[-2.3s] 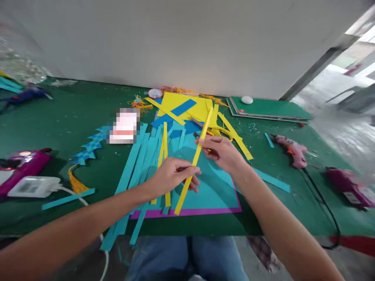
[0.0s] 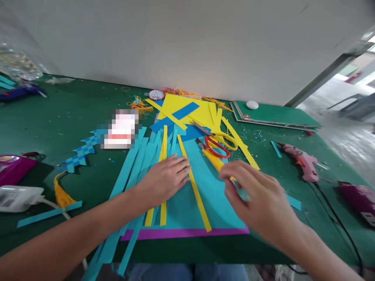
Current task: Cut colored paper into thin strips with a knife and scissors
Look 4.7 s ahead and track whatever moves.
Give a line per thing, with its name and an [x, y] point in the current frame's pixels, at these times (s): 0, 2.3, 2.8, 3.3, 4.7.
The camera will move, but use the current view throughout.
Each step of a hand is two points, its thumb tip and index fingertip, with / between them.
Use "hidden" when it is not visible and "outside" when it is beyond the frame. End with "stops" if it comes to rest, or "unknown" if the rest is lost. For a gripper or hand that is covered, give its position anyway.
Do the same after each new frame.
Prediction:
folded yellow paper strip: [192, 180] [192, 168] [190, 163] [196, 168] [196, 178]
yellow utility knife: [216, 162] [216, 162] [230, 173] [232, 178] [239, 182]
left hand: [190, 179]/[192, 169] [201, 210]/[195, 171] [196, 203]/[194, 171] [199, 206]/[195, 189] [207, 219]/[198, 199]

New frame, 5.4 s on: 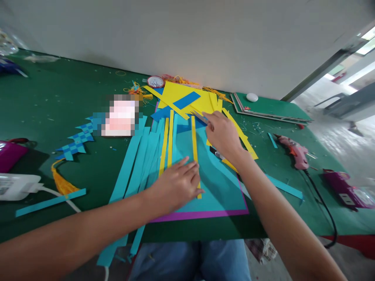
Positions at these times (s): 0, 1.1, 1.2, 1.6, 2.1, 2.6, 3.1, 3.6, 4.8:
folded yellow paper strip: [196, 156] [196, 147] stops
yellow utility knife: [230, 164] [235, 199] [235, 199] [234, 199] [234, 199] [231, 206] [232, 204] [232, 202] [232, 196]
left hand: [204, 189]/[199, 173] [197, 179]/[199, 164] [197, 179]/[198, 164] unknown
right hand: [211, 125]/[201, 114] [234, 207]/[215, 194] [232, 206]/[214, 194] [233, 205]/[214, 193] [234, 206]/[214, 193] [238, 217]/[213, 195] [238, 214]/[213, 194] [236, 211]/[213, 192] [234, 203]/[212, 187]

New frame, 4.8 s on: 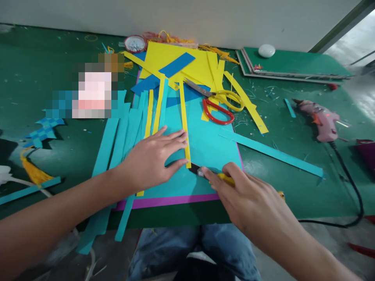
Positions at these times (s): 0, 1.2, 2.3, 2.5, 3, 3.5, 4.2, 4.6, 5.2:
yellow utility knife: [227, 180] [225, 171] [225, 169] [225, 169] [226, 176] [224, 167] [221, 156] [220, 156] [219, 152]
left hand: [185, 161]/[188, 146] [185, 161]/[187, 159] [179, 162]/[186, 162] [178, 162]/[185, 162] [180, 161]/[185, 160] [179, 161]/[184, 161] [180, 162]/[183, 162] [191, 163]/[186, 146] [191, 163]/[187, 148]
right hand: [230, 187]/[205, 169] [228, 178]/[204, 163] [225, 177]/[204, 162] [227, 177]/[204, 162] [233, 187]/[206, 166] [228, 177]/[204, 158] [220, 164]/[201, 148] [221, 163]/[199, 148] [215, 159]/[199, 144]

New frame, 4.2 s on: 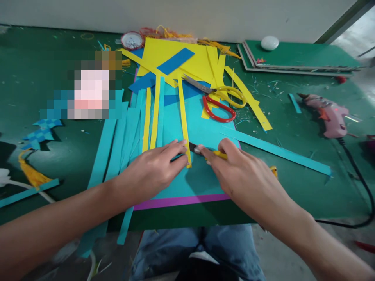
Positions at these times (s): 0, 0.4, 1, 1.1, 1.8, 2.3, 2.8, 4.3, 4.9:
folded yellow paper strip: [184, 122] [183, 122] [184, 123] [184, 123] [185, 142] [189, 150] [189, 151] [190, 146] [189, 145]
yellow utility knife: [222, 155] [221, 155] [220, 151] [220, 149] [224, 166] [228, 178] [226, 169] [225, 159] [224, 156]
left hand: [180, 162]/[183, 162] [192, 163]/[186, 145] [192, 163]/[187, 147] [190, 163]/[187, 148] [195, 173]/[188, 166] [199, 184]/[193, 159] [197, 183]/[193, 159] [192, 178]/[187, 163] [193, 179]/[186, 164]
right hand: [221, 163]/[202, 147] [222, 163]/[199, 147] [216, 158]/[199, 143] [214, 156]/[199, 141] [223, 173]/[200, 155] [233, 187]/[205, 166] [231, 179]/[205, 160] [226, 167]/[204, 150] [223, 165]/[203, 149]

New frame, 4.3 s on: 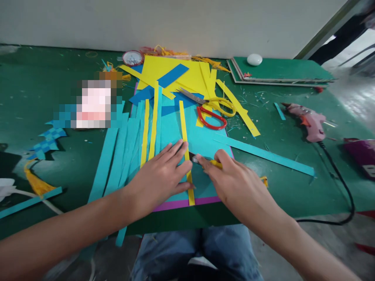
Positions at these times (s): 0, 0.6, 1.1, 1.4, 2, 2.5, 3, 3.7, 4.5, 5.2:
folded yellow paper strip: [186, 152] [186, 151] [186, 151] [186, 150] [186, 151] [187, 157] [190, 173] stops
yellow utility knife: [219, 164] [218, 161] [218, 163] [217, 162] [214, 154] [215, 157] [221, 174] [225, 168] [235, 185] [234, 183]
left hand: [189, 182]/[184, 169] [191, 183]/[184, 170] [189, 182]/[185, 170] [189, 183]/[185, 169] [190, 182]/[186, 166] [189, 172]/[188, 145] [193, 190]/[189, 160] [198, 194]/[189, 156] [199, 199]/[188, 159] [200, 197]/[188, 159]
right hand: [220, 171]/[199, 156] [217, 170]/[199, 155] [215, 171]/[200, 155] [214, 170]/[200, 153] [209, 160]/[197, 147] [214, 164]/[198, 149] [225, 184]/[202, 162] [230, 178]/[209, 160] [240, 193]/[212, 182] [241, 190]/[209, 179]

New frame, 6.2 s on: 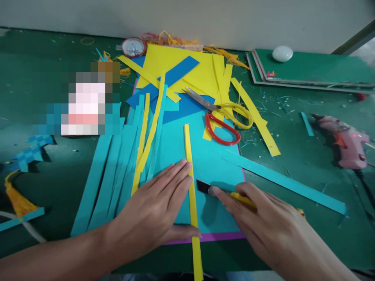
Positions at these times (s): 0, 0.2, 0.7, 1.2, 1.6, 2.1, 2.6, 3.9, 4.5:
yellow utility knife: [243, 201] [256, 180] [202, 158] [196, 150] [192, 144] [238, 205] [243, 213] [233, 195] [230, 199]
left hand: [203, 232]/[193, 180] [202, 233]/[192, 179] [200, 237]/[190, 182] [199, 239]/[190, 185] [199, 240]/[189, 185] [200, 239]/[187, 184] [202, 241]/[188, 184] [201, 237]/[188, 184] [201, 237]/[188, 184]
right hand: [245, 208]/[217, 189] [237, 179]/[225, 146] [198, 160]/[182, 129] unknown

